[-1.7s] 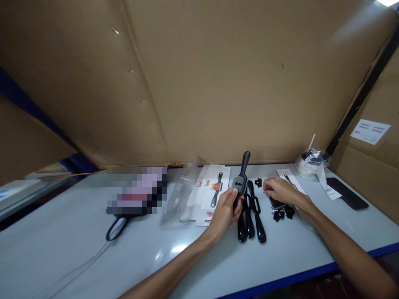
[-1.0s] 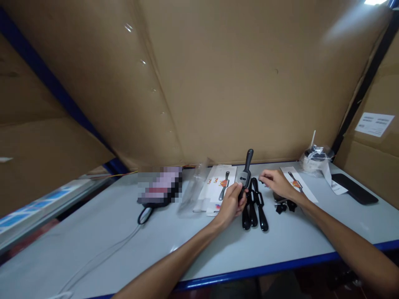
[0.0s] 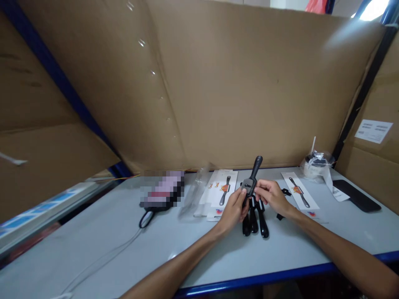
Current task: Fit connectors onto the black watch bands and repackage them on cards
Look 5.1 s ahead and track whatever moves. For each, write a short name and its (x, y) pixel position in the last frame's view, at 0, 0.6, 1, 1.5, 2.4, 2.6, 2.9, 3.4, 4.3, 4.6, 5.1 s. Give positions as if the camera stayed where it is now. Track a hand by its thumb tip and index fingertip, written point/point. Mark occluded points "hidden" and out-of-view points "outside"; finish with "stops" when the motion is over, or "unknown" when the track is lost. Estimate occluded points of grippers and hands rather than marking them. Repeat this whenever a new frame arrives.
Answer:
small black connector cap: (263, 183) (263, 183) (263, 183) (263, 183) (268, 172) (256, 181) (252, 187) stops
right hand: (253, 187)/(258, 194) (251, 186)/(256, 193) (283, 160)/(287, 171) (273, 181)/(274, 181) (266, 173)/(268, 170) (256, 179)/(260, 178) (253, 182)/(259, 184) (250, 184)/(254, 187) (251, 183)/(257, 190) stops

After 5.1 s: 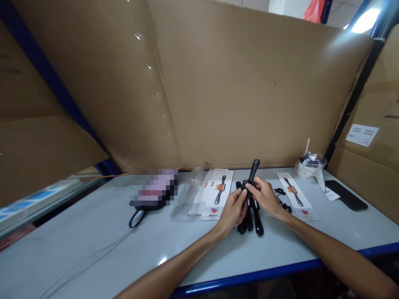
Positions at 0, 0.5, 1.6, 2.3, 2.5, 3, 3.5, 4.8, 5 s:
right hand: (245, 185)/(252, 190) (249, 180)/(252, 188) (247, 186)/(251, 190) (246, 186)/(251, 190) (247, 187)/(251, 191) (270, 167)/(273, 177) (279, 179)/(277, 181) (269, 186)/(265, 182) (278, 183)/(275, 182)

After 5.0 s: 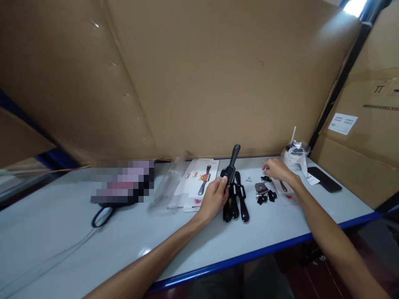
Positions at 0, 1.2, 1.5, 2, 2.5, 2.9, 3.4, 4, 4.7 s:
black watch band with metal center plate: (229, 173) (228, 174) (228, 173) (228, 174) (231, 176) (232, 177) (231, 177) (232, 180) (232, 186)
small silver screw: (249, 179) (245, 181) (248, 181) (248, 178) (233, 172) (225, 179) (225, 180) (224, 182) (223, 185)
left hand: (231, 175)/(226, 190) (230, 174)/(227, 187) (230, 174)/(226, 188) (230, 174)/(225, 188) (232, 178)/(228, 190) (231, 180)/(231, 188) (230, 182)/(232, 187) (231, 181)/(231, 191) (232, 185)/(230, 196)
right hand: (265, 171)/(262, 170) (250, 181)/(244, 180) (250, 180)/(247, 181) (251, 179)/(247, 181) (235, 174)/(237, 173) (232, 181)/(232, 180) (236, 181)/(230, 185) (230, 178)/(234, 178) (234, 183)/(229, 186)

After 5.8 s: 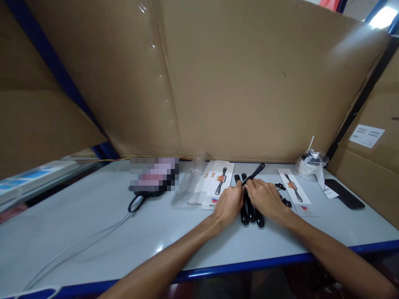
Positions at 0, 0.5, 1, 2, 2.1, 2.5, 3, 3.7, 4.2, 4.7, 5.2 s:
black watch band with metal center plate: (246, 182) (245, 181) (245, 181) (247, 188) (246, 189) (248, 193) stops
left hand: (243, 187)/(242, 190) (243, 187)/(241, 189) (243, 187)/(242, 190) (246, 189)/(245, 197) (245, 189)/(245, 197) (249, 192)/(246, 201) (250, 193)/(247, 202) (253, 192)/(246, 202) (250, 190)/(248, 204) (250, 188)/(248, 202) (249, 187)/(247, 201)
right hand: (249, 187)/(248, 189) (254, 188)/(249, 188) (250, 184)/(249, 189) (247, 183)/(249, 187) (248, 183)/(249, 187) (247, 187)/(252, 190) (254, 186)/(244, 187) (250, 189)/(245, 191) (251, 187)/(251, 187) (256, 187)/(247, 188) (258, 187)/(252, 189)

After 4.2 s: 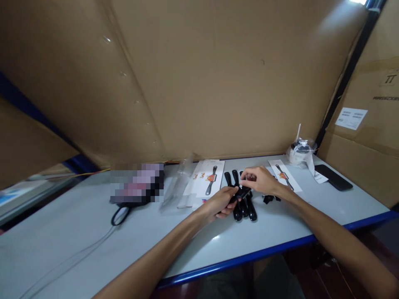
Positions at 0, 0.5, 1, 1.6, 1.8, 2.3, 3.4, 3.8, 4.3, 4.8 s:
right hand: (241, 183)/(241, 182) (247, 182)/(237, 184) (249, 181)/(243, 184) (240, 185)/(237, 187) (241, 182)/(236, 184) (244, 183)/(239, 185) (238, 187)/(242, 185) (240, 186)/(243, 186) (240, 182)/(240, 183) (245, 182)/(237, 188)

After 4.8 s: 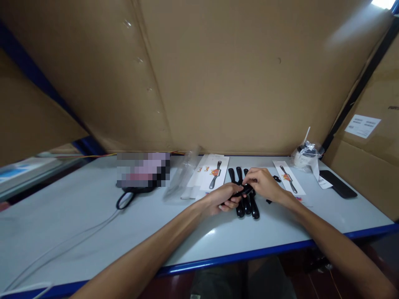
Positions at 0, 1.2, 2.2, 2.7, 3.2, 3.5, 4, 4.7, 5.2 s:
right hand: (249, 180)/(241, 186) (244, 182)/(243, 187) (249, 181)/(251, 186) (247, 180)/(247, 183) (250, 186)/(245, 187) (247, 183)/(246, 187) (246, 181)/(242, 183) (247, 180)/(254, 188) (245, 185)/(244, 182)

